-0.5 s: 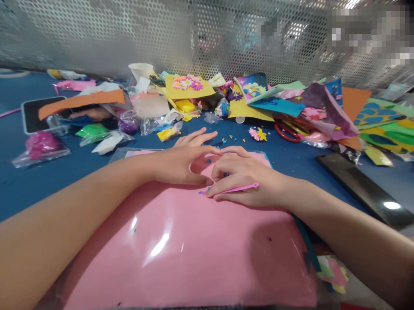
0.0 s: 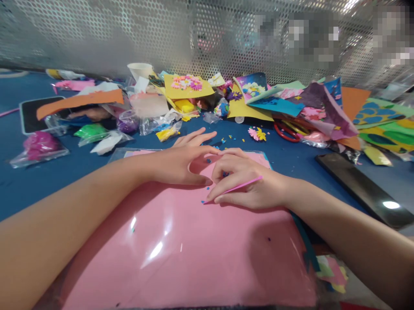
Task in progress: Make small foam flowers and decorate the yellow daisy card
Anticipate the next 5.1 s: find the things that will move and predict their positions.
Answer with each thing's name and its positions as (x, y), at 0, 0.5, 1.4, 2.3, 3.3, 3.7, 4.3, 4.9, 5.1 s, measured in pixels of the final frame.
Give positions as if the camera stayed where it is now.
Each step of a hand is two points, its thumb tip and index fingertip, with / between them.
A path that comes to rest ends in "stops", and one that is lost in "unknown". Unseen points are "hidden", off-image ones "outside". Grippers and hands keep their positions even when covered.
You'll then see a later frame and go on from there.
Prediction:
pink plastic sculpting tool: (236, 188) (237, 190) (243, 128) (231, 143) (219, 141) (221, 143) (220, 142) (227, 136) (237, 131)
left hand: (211, 185)/(220, 157) (211, 185)/(221, 157) (202, 172)/(219, 152) (206, 162)/(213, 160) (208, 144)/(206, 142) (210, 139)/(210, 151) (207, 138)/(207, 145) (209, 151)/(214, 145) (206, 140)/(209, 140)
right hand: (213, 200)/(208, 204) (212, 201)/(208, 206) (230, 141)/(228, 151) (224, 160)/(220, 168) (229, 144)/(223, 148) (228, 144)/(221, 150) (227, 146)/(224, 154) (230, 145)/(225, 148) (229, 142)/(227, 146)

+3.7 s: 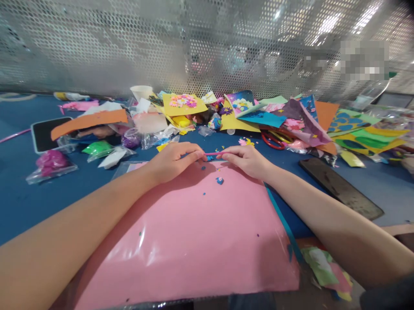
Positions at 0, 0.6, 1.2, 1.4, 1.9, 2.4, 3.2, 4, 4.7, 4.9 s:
pink plastic sculpting tool: (215, 154) (214, 153) (221, 147) (229, 143) (243, 157) (238, 173) (240, 167) (243, 166) (242, 171) (242, 171)
left hand: (205, 152)/(205, 161) (202, 151)/(203, 156) (205, 161)/(209, 155) (202, 152)/(204, 152) (197, 147)/(199, 146) (202, 168)/(207, 168) (209, 164)/(209, 165) (210, 161)/(212, 153) stops
right hand: (221, 155)/(215, 160) (220, 156)/(218, 163) (223, 155)/(219, 158) (222, 153)/(221, 156) (221, 159)/(220, 162) (223, 185)/(223, 180) (213, 168)/(215, 165) (220, 167)/(222, 170) (219, 180)/(221, 182) (219, 180)/(220, 181)

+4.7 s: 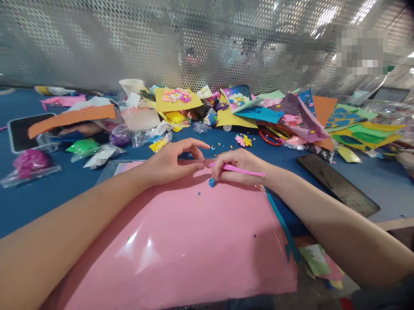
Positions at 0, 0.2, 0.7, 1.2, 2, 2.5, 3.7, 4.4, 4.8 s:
pink plastic sculpting tool: (238, 170) (238, 170) (236, 172) (234, 168) (235, 166) (226, 157) stops
left hand: (205, 164)/(208, 150) (204, 161)/(207, 152) (203, 157)/(204, 157) (202, 157)/(205, 157) (204, 161)/(208, 160) (203, 161)/(204, 164) (201, 163)/(202, 167) stops
right hand: (215, 179)/(216, 181) (215, 179)/(215, 180) (213, 177)/(210, 179) (211, 173)/(209, 176) (208, 164)/(202, 171) (209, 165)/(204, 167) (207, 163)/(215, 175) stops

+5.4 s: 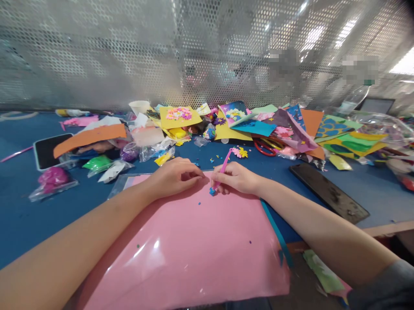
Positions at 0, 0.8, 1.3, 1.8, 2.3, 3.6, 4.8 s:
pink plastic sculpting tool: (224, 167) (225, 165) (230, 167) (224, 181) (228, 177) (226, 170) (224, 172)
small blue clay flower: (213, 191) (213, 191) (213, 191) (209, 191) (209, 185) (207, 177) (206, 176)
left hand: (202, 177)/(202, 180) (205, 189)/(212, 192) (205, 190)/(211, 193) (204, 188)/(204, 192) (202, 185)/(204, 187) (207, 177)/(206, 175) (208, 178)/(203, 175)
right hand: (207, 176)/(213, 187) (210, 169)/(210, 178) (212, 172)/(212, 177) (212, 197)/(211, 188) (213, 191)/(212, 184) (204, 182)/(212, 174) (205, 184)/(207, 174)

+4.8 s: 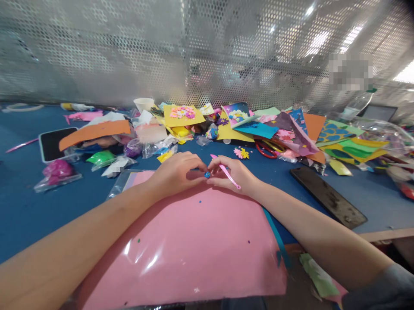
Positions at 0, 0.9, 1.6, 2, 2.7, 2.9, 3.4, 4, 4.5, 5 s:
pink plastic sculpting tool: (226, 171) (230, 176) (223, 177) (214, 169) (226, 160) (229, 158) (221, 152) (214, 129) (219, 149) (193, 162)
small blue clay flower: (208, 175) (211, 190) (211, 190) (211, 190) (211, 190) (210, 189) (194, 165) (185, 149) (185, 151) (178, 143)
multicolored clay flower ball: (212, 132) (212, 132) (212, 132) (212, 132) (212, 132) (212, 132) (212, 132) (214, 131) (220, 149) (193, 164)
left hand: (210, 177)/(205, 174) (205, 171)/(206, 168) (204, 171)/(199, 176) (197, 165)/(197, 169) (209, 197)/(213, 184) (211, 192)/(214, 189) (195, 166)/(194, 165) (185, 149)/(186, 150) (187, 151)/(187, 152) (178, 142)/(179, 145)
right hand: (207, 182)/(209, 173) (213, 183)/(206, 180) (205, 178)/(203, 179) (221, 175)/(203, 167) (224, 147)/(218, 165) (226, 143)/(224, 168) (219, 151)/(213, 152) (208, 130)/(214, 129) (215, 152)/(219, 148) (190, 163)/(192, 160)

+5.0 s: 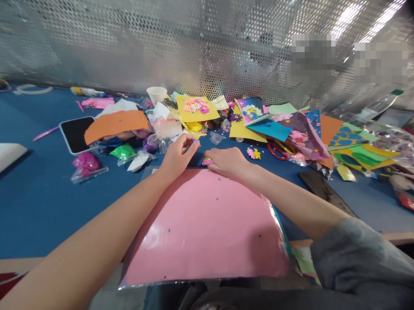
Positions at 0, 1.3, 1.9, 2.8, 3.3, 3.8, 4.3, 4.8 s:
pink plastic sculpting tool: (208, 160) hidden (195, 139) (231, 158) (233, 166) (236, 171) (230, 166) (238, 153)
multicolored clay flower ball: (208, 161) (194, 149) (204, 159) stops
small bag of yellow clay: (182, 151) (182, 151) (178, 146) (217, 162) (213, 170) (215, 183) (222, 179) (228, 170)
clear bag of light blue clay: hidden hidden hidden (177, 140) (177, 140) (177, 140) (181, 137) (185, 134)
left hand: (198, 143)/(197, 144) (157, 121)/(161, 129) (162, 121)/(162, 126) (219, 155)/(211, 167) (217, 154)/(207, 169) (221, 164)/(209, 179) (197, 146)/(197, 156) (185, 135)/(182, 135)
right hand: (206, 161)/(206, 158) (193, 154)/(190, 143) (195, 140)/(187, 137) (218, 159)/(221, 165) (221, 165)/(221, 173) (217, 172)/(223, 181) (219, 167)/(224, 177) (230, 152)/(229, 153)

